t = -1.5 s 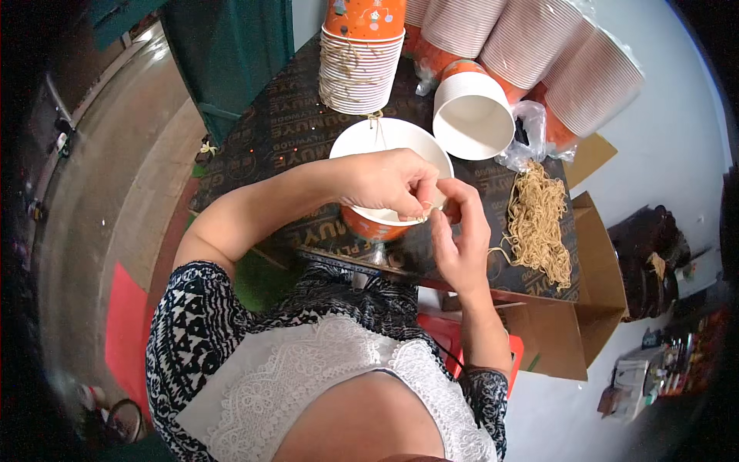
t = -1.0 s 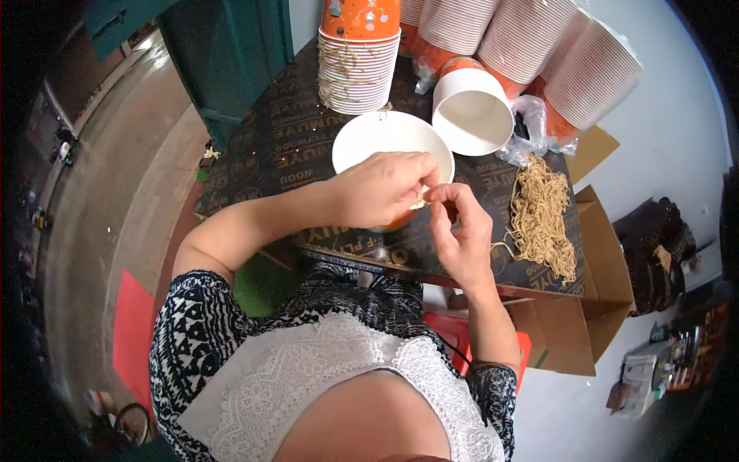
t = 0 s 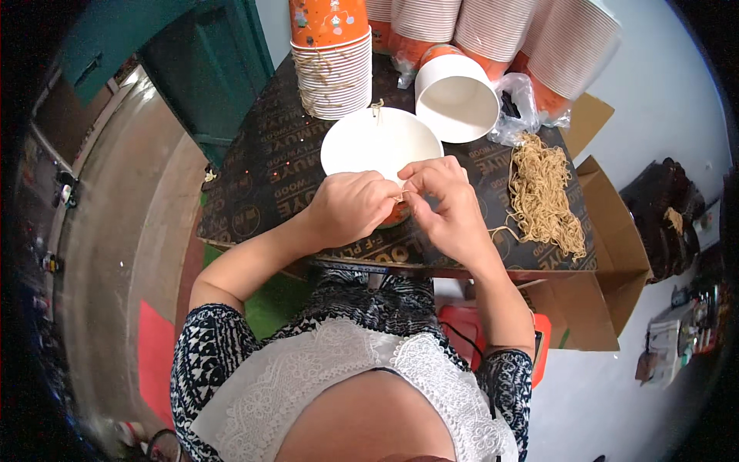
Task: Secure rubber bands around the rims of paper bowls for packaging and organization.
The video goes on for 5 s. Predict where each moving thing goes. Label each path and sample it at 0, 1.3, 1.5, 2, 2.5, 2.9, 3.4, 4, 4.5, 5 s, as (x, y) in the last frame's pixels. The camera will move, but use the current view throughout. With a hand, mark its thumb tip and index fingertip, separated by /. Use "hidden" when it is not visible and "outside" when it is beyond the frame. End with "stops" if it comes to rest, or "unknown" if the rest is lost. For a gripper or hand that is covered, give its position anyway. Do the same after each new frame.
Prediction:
orange paper bowl: (381, 162) (384, 161) (387, 161) (396, 169) stops
tan string: (382, 139) (386, 138) (388, 138) (399, 145) (400, 143) (402, 143) (393, 148) (398, 141) (409, 150) (419, 154)
left hand: (389, 202)/(392, 193) (390, 195)/(390, 188) (393, 192)/(390, 190) (407, 204)/(403, 199) (403, 197)/(399, 194) (399, 194)/(392, 193) (390, 193)/(385, 192) (393, 193)/(389, 191) (391, 213)/(391, 210) (395, 206)/(398, 204)
right hand: (411, 197)/(412, 192) (422, 197)/(416, 181) (412, 203)/(413, 193) (428, 184)/(427, 179) (415, 206)/(427, 206) (429, 204)/(432, 203) (415, 208)/(421, 205) (413, 207)/(417, 202) (418, 201)/(422, 199) (417, 216)/(422, 213)

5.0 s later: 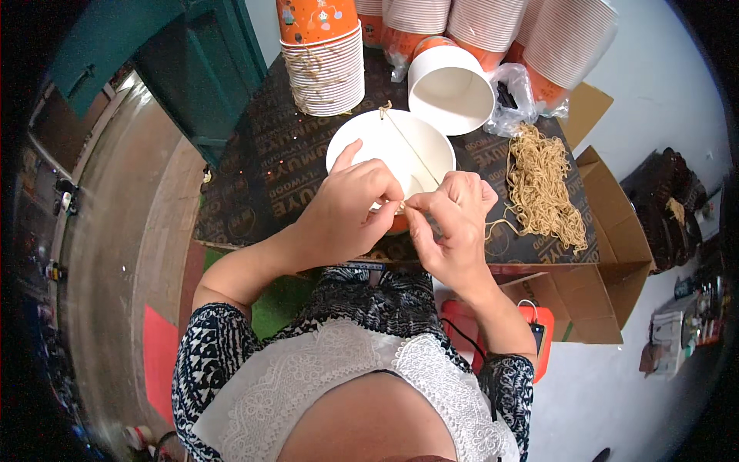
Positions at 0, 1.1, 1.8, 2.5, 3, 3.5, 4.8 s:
orange paper bowl: (390, 164) (391, 166) (400, 172) (409, 163) (369, 182) (191, 10) (319, 12)
tan string: (411, 148) (408, 150) (438, 155) (420, 198) (396, 197) hidden hidden
left hand: (388, 202)/(390, 200) (400, 205)/(397, 200) (372, 217)/(371, 225) (321, 193)/(313, 169) (318, 228)/(291, 151) (219, 47)/(147, 15) (413, 106)/(397, 101)
right hand: (410, 212)/(416, 208) (413, 204)/(418, 207) (441, 197)/(453, 197) (435, 221)/(441, 216) (395, 246)/(386, 244) (507, 215)/(503, 211) (498, 189)/(500, 181)

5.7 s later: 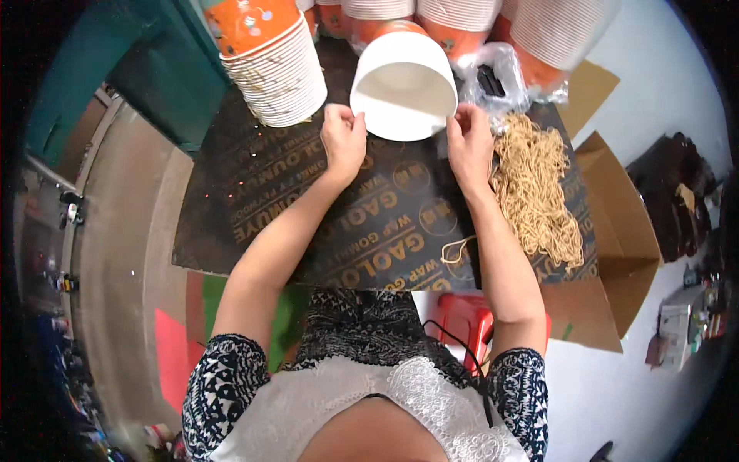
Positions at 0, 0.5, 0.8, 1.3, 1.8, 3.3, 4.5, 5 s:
orange paper bowl: (403, 92) (389, 126) (372, 133) (330, 198) (316, 222) (320, 202) (324, 197) (323, 205)
tan string: (456, 248) (456, 248) (456, 248) (456, 248) (448, 253) (447, 258) (449, 240) (449, 235)
left hand: (360, 113)/(348, 115) (351, 129)/(348, 126) (326, 127)/(326, 108) (296, 149)/(300, 150) (285, 216)/(284, 203) (360, 281)/(355, 280) (352, 228)/(359, 222) (354, 221)/(340, 227)
right hand: (449, 116)/(456, 111) (432, 138)/(428, 122) (420, 163)/(424, 161) (494, 255)/(494, 247) (462, 258)/(464, 253) (387, 275)/(389, 276) (367, 231)/(376, 234) (373, 235)/(379, 234)

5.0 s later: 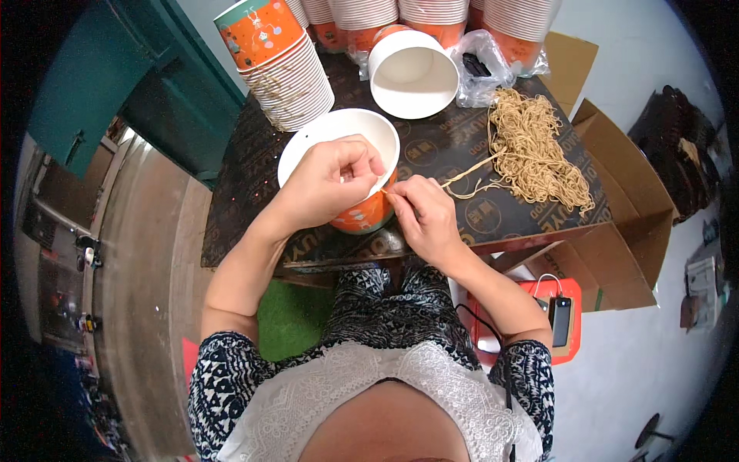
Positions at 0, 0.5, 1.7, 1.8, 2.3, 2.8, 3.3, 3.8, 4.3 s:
orange paper bowl: (343, 167) (327, 168) (302, 175) (315, 183) (342, 181) (347, 178) (351, 172) (359, 170) (367, 175)
tan string: (457, 178) (393, 195) (395, 172) (393, 169) (408, 171) (410, 171) (410, 171) (415, 173) (410, 159)
left hand: (372, 180)/(360, 187) (377, 168)/(369, 175) (316, 137)/(310, 141) (351, 153)/(341, 156) (394, 180)/(389, 177) (388, 180)/(402, 165) (371, 165)/(353, 173) (400, 172)/(393, 179) (419, 183)/(420, 178)
right hand: (391, 198)/(396, 196) (403, 203)/(408, 201) (473, 154)/(472, 143) (434, 170)/(432, 152) (422, 188)/(416, 173) (428, 175)/(419, 161) (440, 188)/(431, 165) (440, 194)/(425, 157) (427, 176)/(409, 151)

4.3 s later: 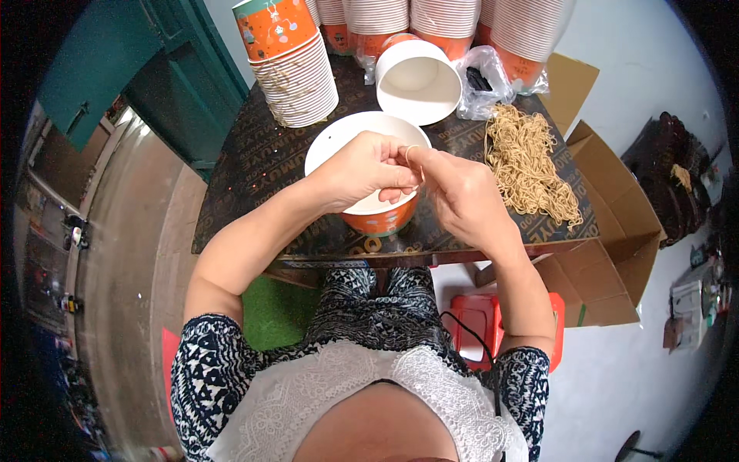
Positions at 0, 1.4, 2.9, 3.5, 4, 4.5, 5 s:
tan string: (413, 162) (418, 177) (415, 203) (414, 205) (417, 205) (423, 202) (436, 212)
left hand: (419, 185)/(420, 181) (412, 177)/(409, 171) (384, 172)/(383, 168) (403, 174)/(407, 171) (404, 181)/(405, 178) (401, 184)/(398, 180) (395, 182)/(389, 185)
right hand: (427, 179)/(413, 153) (428, 184)/(426, 177) (425, 190)/(426, 186) (416, 182)/(416, 185) (418, 184)/(412, 189) (431, 219)/(433, 219) (477, 215)/(470, 232)

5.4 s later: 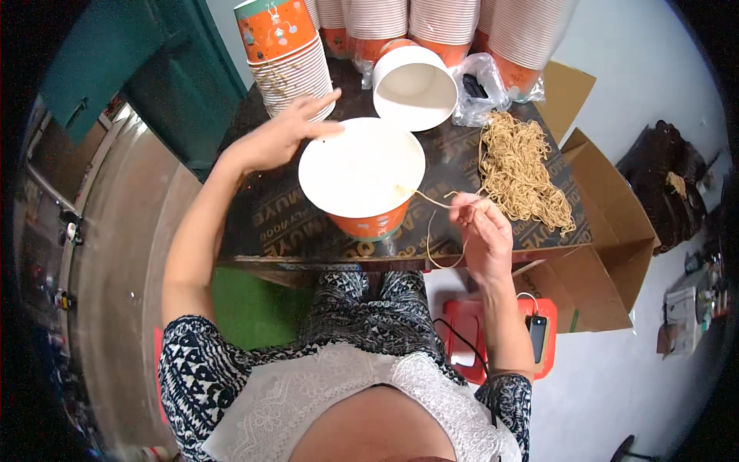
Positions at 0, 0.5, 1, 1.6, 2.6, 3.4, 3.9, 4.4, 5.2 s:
orange paper bowl: (363, 177) (331, 165) (341, 171) (341, 171) (340, 176) (340, 175) (336, 176) (344, 177) (348, 175)
tan string: (439, 204) (430, 159) (420, 168) (391, 200) (401, 176) (401, 173) (390, 176) (379, 157) (386, 160)
left hand: (307, 138)/(336, 128) (316, 203)/(311, 193) (418, 262)/(412, 234) (398, 264)/(392, 260) (337, 222)/(332, 216) (363, 207)/(367, 208) (364, 184)/(353, 197) (377, 209)/(376, 205) (385, 194)/(379, 194)
right hand: (477, 213)/(469, 220) (522, 220)/(509, 235) (489, 184)/(475, 199) (430, 242)/(429, 218) (382, 222)/(388, 230) (375, 218)/(383, 220) (383, 228)/(387, 225) (407, 185)/(398, 169) (396, 197)/(397, 185)

